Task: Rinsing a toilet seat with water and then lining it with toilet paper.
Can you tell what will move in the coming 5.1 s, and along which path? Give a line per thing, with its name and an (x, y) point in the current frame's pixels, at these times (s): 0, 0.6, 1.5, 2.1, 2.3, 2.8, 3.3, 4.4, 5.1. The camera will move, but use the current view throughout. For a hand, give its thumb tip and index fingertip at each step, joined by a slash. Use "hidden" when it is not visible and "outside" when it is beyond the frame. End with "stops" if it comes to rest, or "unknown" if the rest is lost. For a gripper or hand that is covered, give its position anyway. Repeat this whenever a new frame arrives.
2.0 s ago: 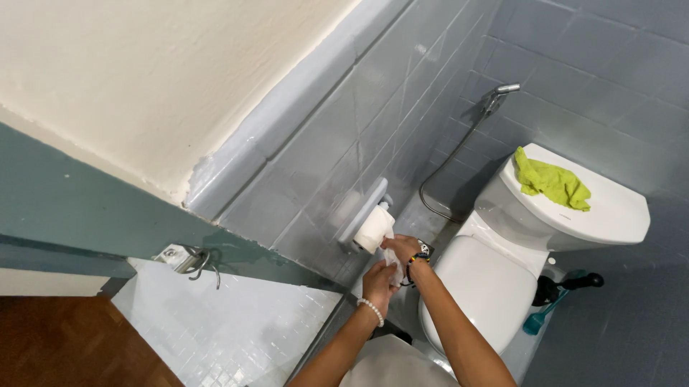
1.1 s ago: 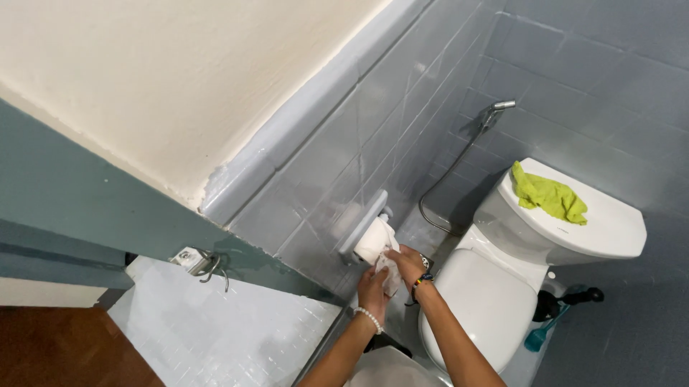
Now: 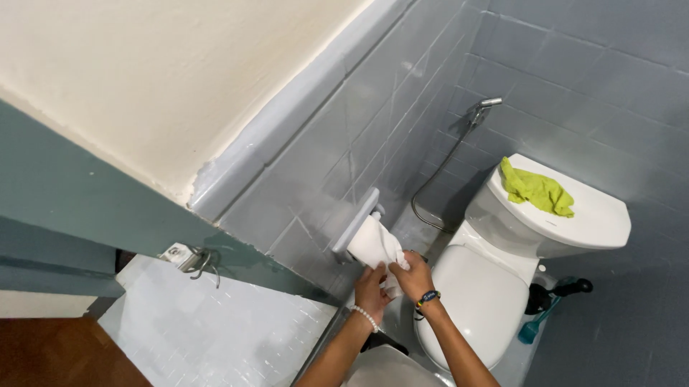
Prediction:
left hand: (379, 265)/(385, 266) (376, 266)/(383, 264) (383, 273)/(387, 270) (376, 272)/(379, 268) (377, 269)/(376, 269) (373, 267)/(374, 270) (366, 260)/(371, 265) (368, 264)/(376, 270) (365, 267)/(373, 273)
right hand: (393, 266)/(395, 262) (401, 261)/(397, 259) (378, 243)/(385, 248) (388, 245)/(391, 248) (393, 244)/(398, 245) (385, 240)/(391, 241) (388, 248)/(393, 242) (403, 239)/(398, 238) (401, 248)/(399, 249)

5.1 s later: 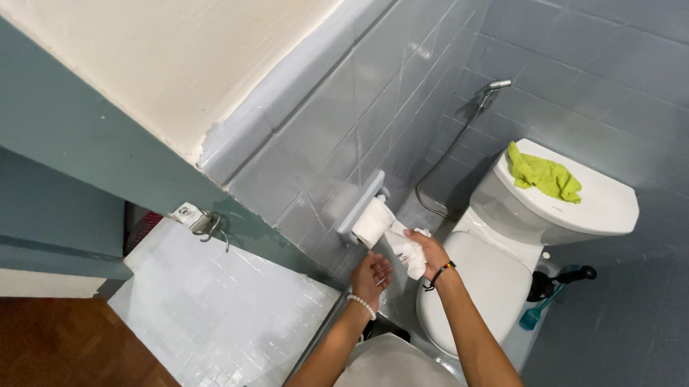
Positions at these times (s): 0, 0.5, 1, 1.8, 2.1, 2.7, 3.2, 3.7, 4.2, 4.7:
crumpled wad of toilet paper: (412, 256) (405, 251) (402, 249) (391, 257) (400, 247) (415, 269) (477, 298) (502, 309) (522, 336) (585, 358)
left hand: (370, 251)/(378, 257) (366, 255)/(373, 260) (365, 255)/(369, 259) (372, 248)/(371, 255) (372, 246)/(374, 255) (382, 244)/(383, 251) (451, 289)/(453, 293) (435, 257)/(437, 265) (510, 321)/(511, 329) (449, 266)/(452, 271)
right hand: (406, 232)/(404, 233) (402, 224)/(399, 226) (397, 221)/(397, 224) (377, 230)/(388, 226) (401, 221)/(400, 214) (406, 247)/(411, 243) (476, 274)/(475, 263) (504, 285)/(502, 278) (512, 314)/(509, 304) (586, 333)/(584, 329)

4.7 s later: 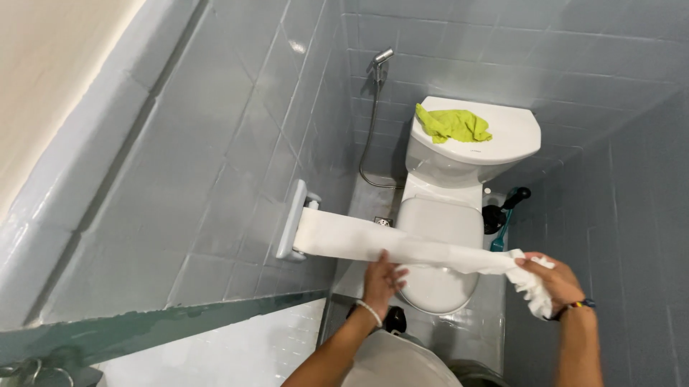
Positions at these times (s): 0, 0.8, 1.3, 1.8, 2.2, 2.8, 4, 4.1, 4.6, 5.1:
crumpled wad of toilet paper: (530, 284) (459, 276) (500, 275) (514, 281) (454, 283) (531, 289) (520, 282) (486, 270) (422, 286) (405, 280)
left hand: (385, 253)/(392, 254) (441, 261)/(441, 272) (406, 259)/(413, 267) (401, 250)/(403, 260) (435, 270)/(430, 282) (362, 243)/(370, 245) (376, 243)/(376, 250) (407, 256)/(405, 264) (407, 279)/(405, 281) (383, 258)/(400, 265)
right hand: (523, 261)/(522, 257) (463, 245)/(454, 248) (493, 254)/(496, 246) (512, 263)/(504, 237) (440, 266)/(425, 246) (531, 265)/(525, 257) (510, 263)/(507, 249) (477, 259)/(475, 235) (417, 281)/(413, 272) (408, 260)/(404, 255)

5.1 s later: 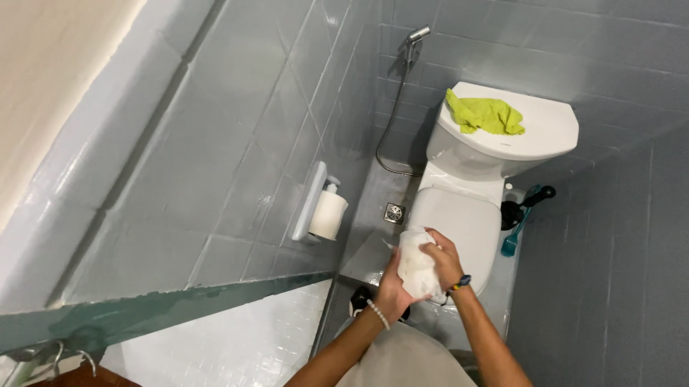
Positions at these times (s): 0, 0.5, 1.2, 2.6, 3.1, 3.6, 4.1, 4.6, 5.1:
crumpled wad of toilet paper: (418, 267) (393, 271) hidden outside (139, 349) (121, 279) (229, 174) (255, 177) (270, 180)
gray trash bin lid: hidden hidden hidden (207, 114) (207, 114) (207, 114) (207, 114) (207, 114) (246, 136)
left hand: (398, 243)/(413, 251) (395, 266)/(391, 252) (359, 311)/(357, 297) outside (107, 377)/(98, 371) (127, 282)/(113, 287) (227, 185)/(224, 171) (242, 193)/(238, 195) (238, 169)/(239, 175)
right hand: (423, 248)/(419, 242) (400, 257)/(392, 252) (378, 284)/(342, 289) outside (167, 327)/(156, 323) (126, 272)/(132, 263) (226, 165)/(231, 160) (260, 171)/(258, 172) (273, 173)/(274, 177)

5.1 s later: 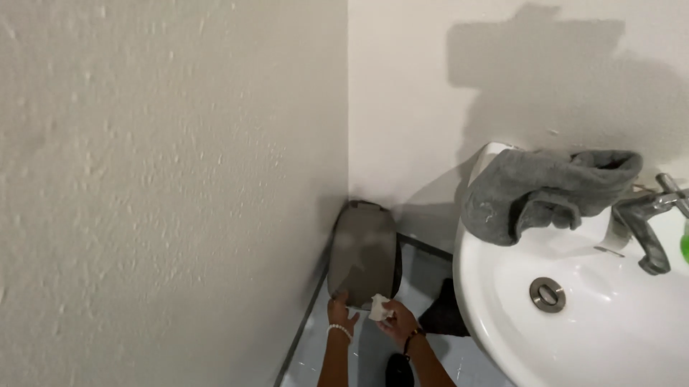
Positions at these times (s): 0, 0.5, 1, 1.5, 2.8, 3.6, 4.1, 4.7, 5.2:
white toilet paper roll: (474, 356) (474, 356) (474, 356) (474, 356) (474, 356) (474, 356) (474, 356) outside (451, 374)
crumpled wad of toilet paper: (380, 309) (415, 295) hidden hidden hidden hidden hidden hidden hidden
gray trash bin lid: (363, 255) (383, 247) (365, 249) (315, 280) (315, 280) hidden hidden hidden hidden
left hand: (345, 292)/(342, 290) (356, 279)/(363, 280) (338, 281)/(344, 276) outside outside outside outside outside outside
right hand: (388, 302)/(383, 301) (426, 296)/(422, 294) (414, 320)/(413, 319) unknown

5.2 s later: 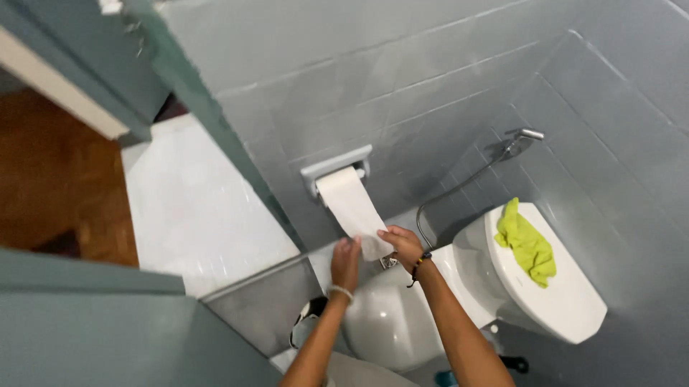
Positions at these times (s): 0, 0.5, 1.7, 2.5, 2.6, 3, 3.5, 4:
white toilet paper roll: (339, 186) (344, 193) (348, 197) (350, 201) (351, 204) (343, 190) (349, 195) (349, 195)
flat strip of toilet paper: (366, 228) (370, 241) (386, 255) (396, 289) (393, 288) (389, 312) (407, 327) (427, 344)
left hand: (361, 242)/(355, 245) (363, 243)/(359, 240) (384, 260)/(379, 253) (396, 296)/(396, 291) (396, 297)/(395, 291) (388, 315)/(383, 310) (391, 325)/(384, 324) (406, 334)/(402, 345)
right hand: (378, 234)/(379, 233) (383, 241)/(383, 241) (400, 255)/(398, 254) (387, 250)/(386, 252) (381, 249)/(381, 248) (377, 289)/(384, 286) (401, 298)/(405, 299) (429, 326)/(428, 329)

